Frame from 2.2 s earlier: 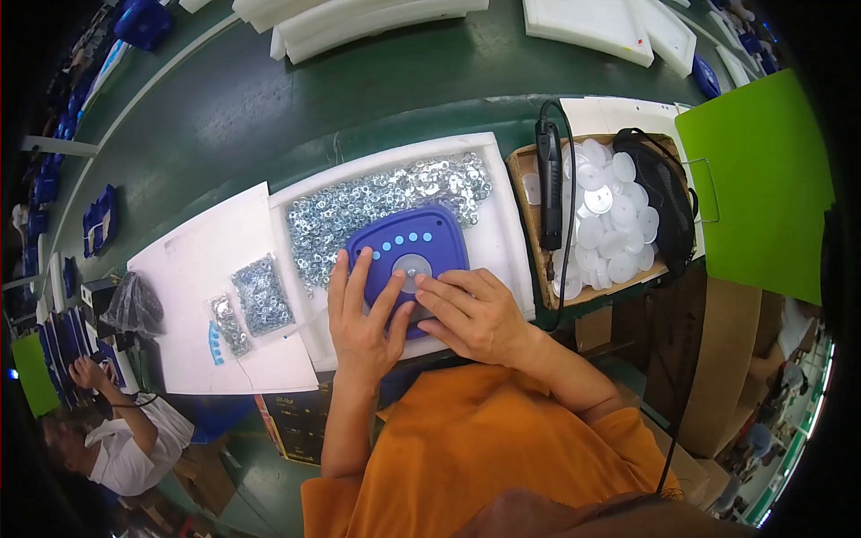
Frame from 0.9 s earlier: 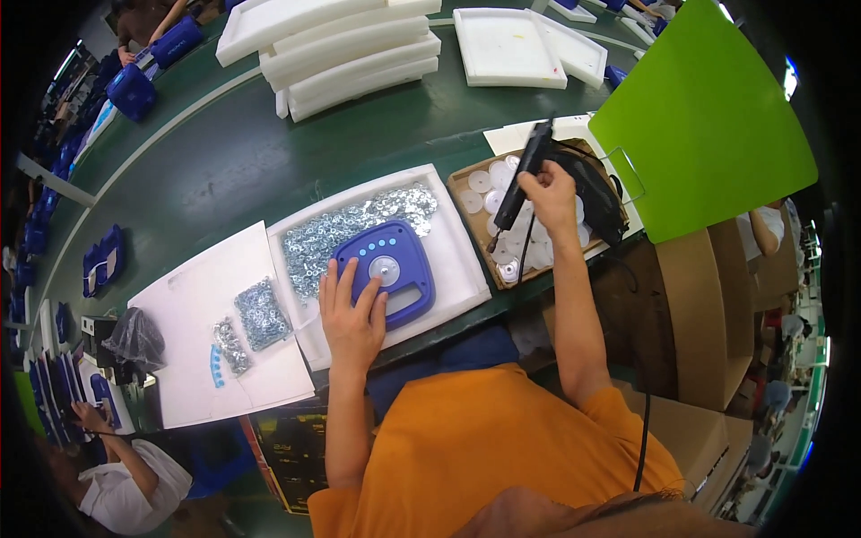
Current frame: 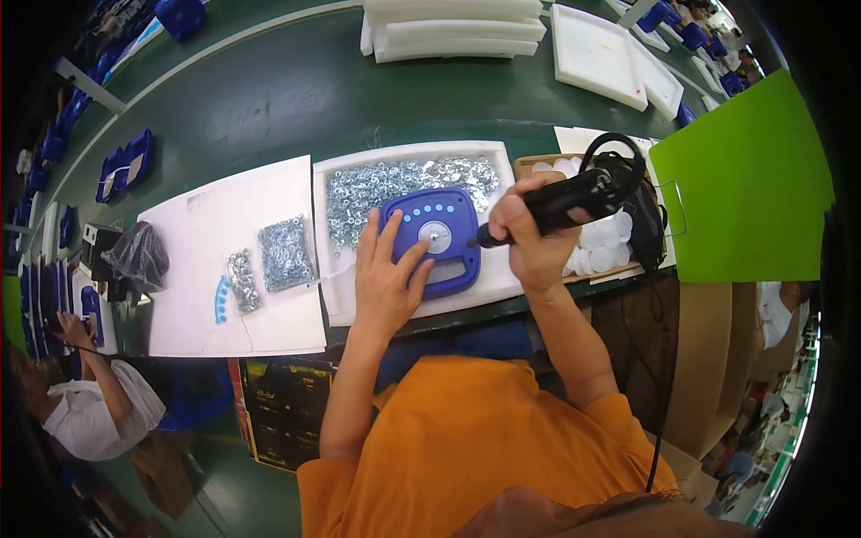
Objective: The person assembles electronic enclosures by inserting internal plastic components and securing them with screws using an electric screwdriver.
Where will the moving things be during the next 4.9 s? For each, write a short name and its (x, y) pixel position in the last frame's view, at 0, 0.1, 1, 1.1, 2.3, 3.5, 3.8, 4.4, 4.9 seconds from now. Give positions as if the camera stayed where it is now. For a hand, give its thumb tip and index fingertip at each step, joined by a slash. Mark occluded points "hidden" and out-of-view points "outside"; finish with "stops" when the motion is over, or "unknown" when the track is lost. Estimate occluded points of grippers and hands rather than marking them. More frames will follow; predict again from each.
black electric screwdriver: (562, 203) (532, 201) (482, 197) (503, 188) (465, 209) (469, 210) (467, 207) (562, 190) (566, 183)
right hand: (498, 204)/(519, 183) (469, 202)/(493, 182) (432, 211)/(452, 189) (447, 204)/(468, 181) (410, 232)/(433, 217) (409, 230)/(433, 216) (409, 232)/(428, 210) (521, 185)/(535, 173) (551, 172)/(557, 162)

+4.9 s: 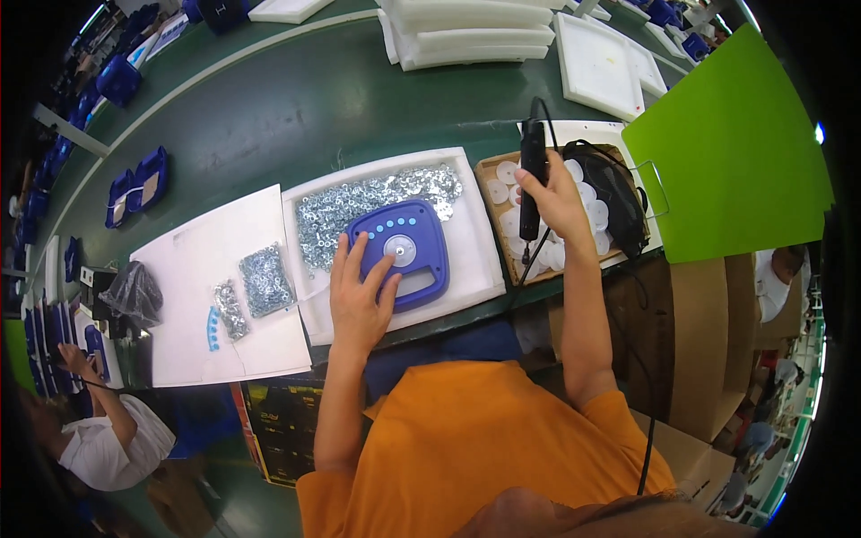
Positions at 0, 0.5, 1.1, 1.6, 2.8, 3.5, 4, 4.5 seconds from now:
black electric screwdriver: (531, 179) (499, 189) (507, 191) stops
blue plastic enclosure: (400, 254) (401, 251) (391, 238) (389, 231) (400, 55) stops
blue plastic enclosure: (151, 179) (151, 179) (151, 179) (151, 179) (151, 179) (179, 163) (254, 261) (375, 352)
left hand: (393, 276)/(390, 259) (411, 304)/(401, 293) (395, 296)/(382, 285) (390, 291)/(374, 278) (267, 141)/(256, 129) (189, 188)/(185, 179) (212, 255)/(214, 252) (316, 332)/(322, 317)
right hand: (514, 170)/(521, 158) (491, 189)/(507, 174) (460, 241)/(468, 227) (444, 257)/(449, 242) (431, 273)/(433, 264) (431, 273)/(434, 266) (399, 298)/(401, 258) (407, 342)/(406, 306)

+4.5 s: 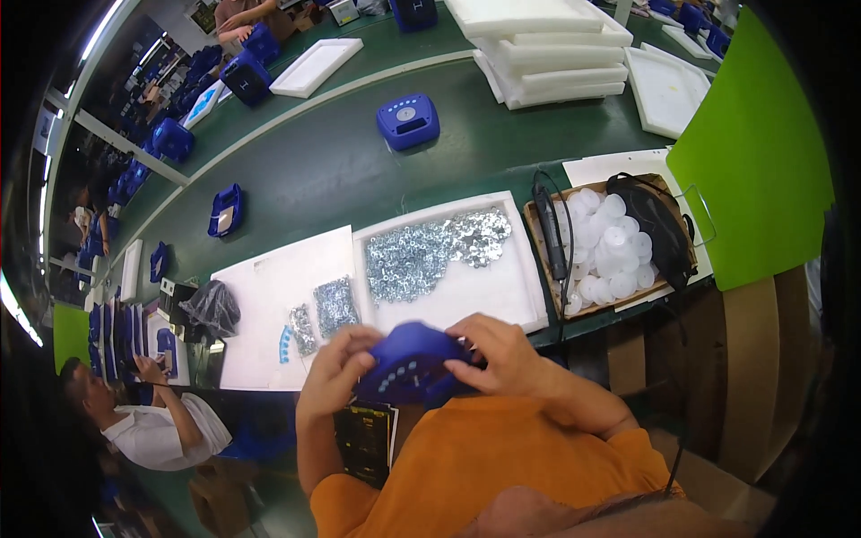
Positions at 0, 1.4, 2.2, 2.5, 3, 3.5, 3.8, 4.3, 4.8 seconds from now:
blue plastic enclosure: (412, 366) (447, 291) stops
translucent white plastic disc: hidden (611, 235) (560, 255) (458, 285) (449, 288) stops
small metal washer: hidden hidden hidden hidden hidden hidden (500, 249) (459, 280) (451, 285)
small metal nut: hidden hidden (382, 294) (407, 301) (406, 303) (410, 303) (411, 304) (422, 293) (442, 286)
left hand: (371, 351)/(377, 339) (393, 281)/(394, 272) (380, 299)/(380, 294) (403, 306)/(402, 301) (402, 309)/(401, 304) (404, 307)/(404, 303) (408, 309)/(407, 303) (418, 300)/(416, 296) (437, 292)/(435, 286)
right hand: (450, 365)/(451, 333) (605, 234)/(602, 234) (566, 272)/(568, 266) (471, 301)/(471, 296) (500, 264)/(500, 258) (501, 256)/(507, 252) (502, 253)/(508, 252) (473, 283)/(472, 280) (468, 298)/(458, 288)

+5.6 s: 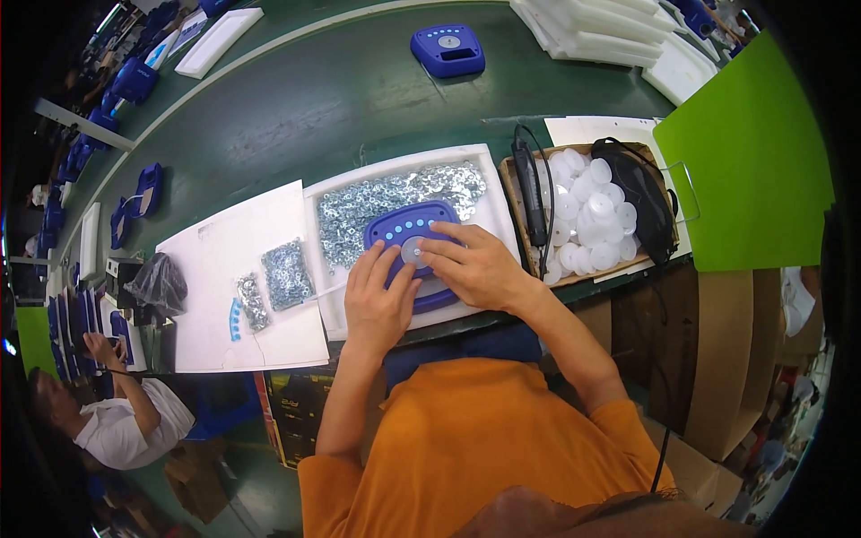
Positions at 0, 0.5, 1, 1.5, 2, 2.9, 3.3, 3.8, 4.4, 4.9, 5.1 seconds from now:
black electric screwdriver: (529, 192) (529, 192) (529, 192) (529, 192) (529, 192) (529, 192) (529, 192) (529, 192) (527, 181) (560, 185) (614, 195)
left hand: (414, 280)/(411, 266) (407, 271)/(406, 255) (402, 274)/(403, 253) (408, 276)/(408, 250) (412, 282)/(411, 256) (411, 282)/(411, 248) (410, 282)/(412, 248) (410, 284)/(413, 249) (408, 282)/(407, 266) (413, 275)/(412, 259) (411, 277)/(412, 261)
right hand: (439, 268)/(427, 253) (435, 285)/(427, 260) (419, 306)/(412, 274) (422, 305)/(415, 272) (433, 296)/(427, 263) (417, 307)/(416, 265) (416, 312)/(415, 277) (426, 306)/(421, 274) (526, 201)/(538, 188) (553, 187)/(560, 174) (618, 194)/(609, 171)

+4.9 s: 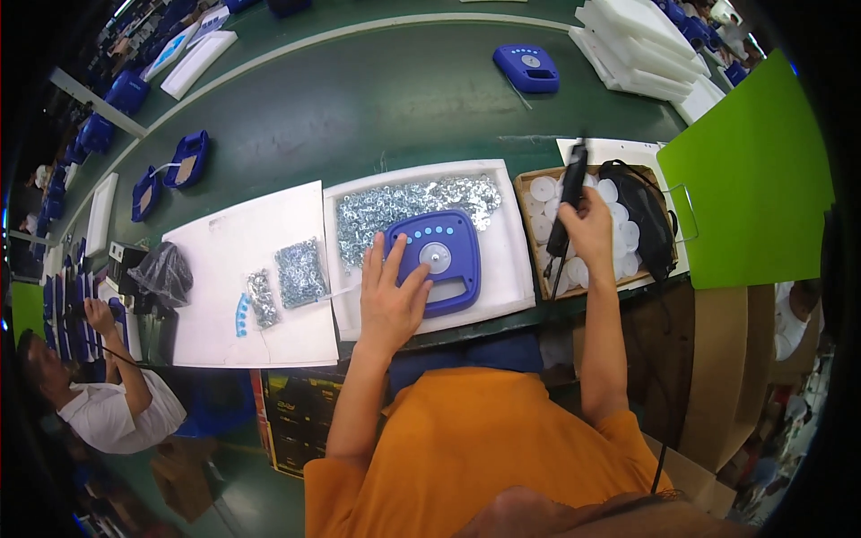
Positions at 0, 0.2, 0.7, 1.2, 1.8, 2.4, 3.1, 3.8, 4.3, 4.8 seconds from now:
black electric screwdriver: (568, 202) (620, 212) (539, 216) (471, 227) (453, 221) (453, 218) (560, 204) (548, 213) stops
blue plastic enclosure: (433, 261) (427, 263) (422, 262) (416, 268) (414, 269) (415, 267) (428, 265) (450, 248) (391, 213) (443, 94)
translucent white plastic disc: (435, 257) (427, 258) (420, 259) (413, 263) hidden hidden (429, 261) (449, 242) (448, 150) (446, 84)
left hand: (426, 282)/(425, 267) (423, 284)/(425, 268) (425, 284)/(426, 268) (432, 285)/(430, 269) (434, 285)/(432, 265) (434, 284)/(431, 264) (423, 295)/(420, 284) (419, 308)/(410, 293) (311, 289)/(326, 273) (418, 139)/(414, 125)
right hand: (561, 204)/(567, 192) (623, 211)/(615, 190) (488, 230)/(504, 203) (418, 249)/(437, 219) (404, 259)/(422, 229) (406, 256)/(418, 224) (542, 199)/(564, 184) (503, 244)/(516, 221) (468, 269)/(471, 259) (467, 274)/(469, 267)

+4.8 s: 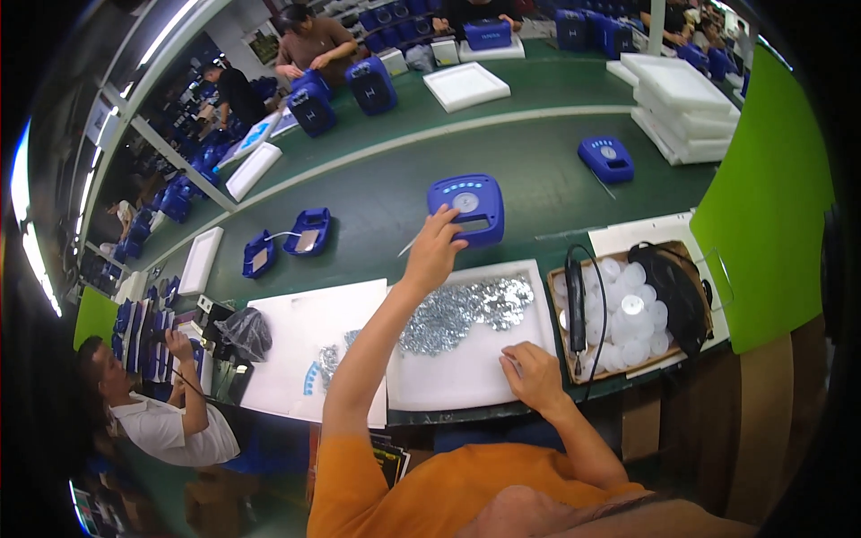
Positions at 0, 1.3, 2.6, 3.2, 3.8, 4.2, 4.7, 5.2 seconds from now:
blue plastic enclosure: (465, 210) (496, 199) stops
blue plastic enclosure: (309, 233) (384, 296) (472, 350) stops
translucent white plastic disc: (464, 203) (495, 194) stops
translucent white plastic disc: hidden hidden hidden hidden hidden (598, 316) (474, 348) (472, 345)
left hand: (463, 243)/(459, 230) (346, 307)/(349, 304) (397, 353)/(397, 350) (407, 342)/(413, 338) (410, 336)/(411, 333) (406, 348)/(404, 343) (429, 359)/(429, 356) (425, 359)/(424, 355)
right hand: (504, 360)/(505, 353) (491, 360)/(489, 338) (506, 342)/(521, 343) (620, 304)/(616, 309) (594, 341)/(592, 322) (597, 321)/(598, 313) (478, 343)/(481, 338) (518, 307)/(519, 304)

